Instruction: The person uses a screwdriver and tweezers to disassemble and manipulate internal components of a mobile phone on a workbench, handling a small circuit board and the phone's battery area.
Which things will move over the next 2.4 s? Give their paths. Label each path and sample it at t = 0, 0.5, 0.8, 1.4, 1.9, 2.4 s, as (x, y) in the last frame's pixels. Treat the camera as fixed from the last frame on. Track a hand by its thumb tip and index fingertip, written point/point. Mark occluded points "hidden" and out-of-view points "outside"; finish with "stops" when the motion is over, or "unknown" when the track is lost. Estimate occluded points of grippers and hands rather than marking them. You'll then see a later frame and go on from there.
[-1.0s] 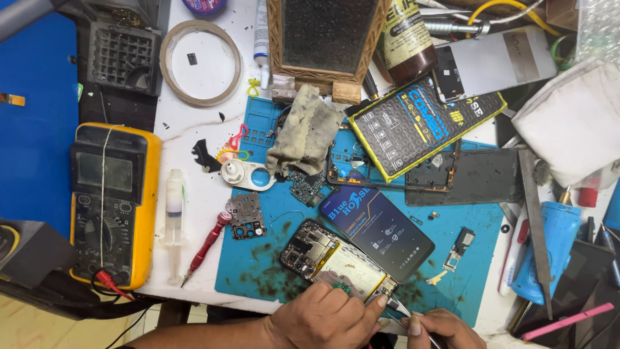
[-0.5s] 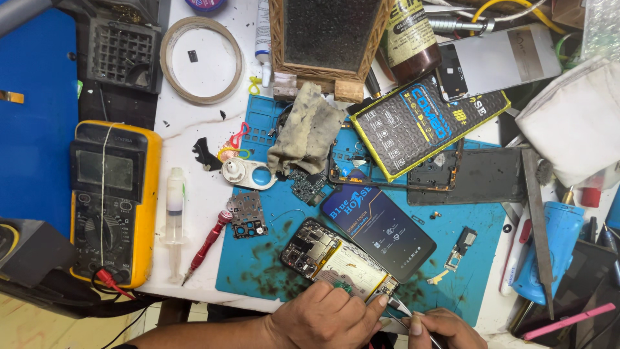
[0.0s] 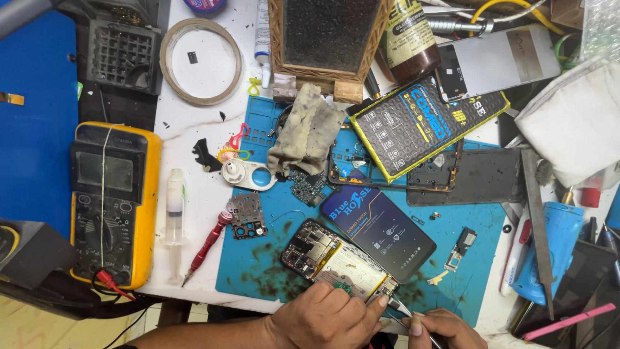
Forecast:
metal tweezers: (415, 322) (423, 339) (430, 345) stops
left hand: (377, 324)/(381, 294) (374, 328)/(380, 299) (375, 344)/(384, 312) (398, 332)/(375, 252) outside/(397, 267) (445, 330)/(421, 243)

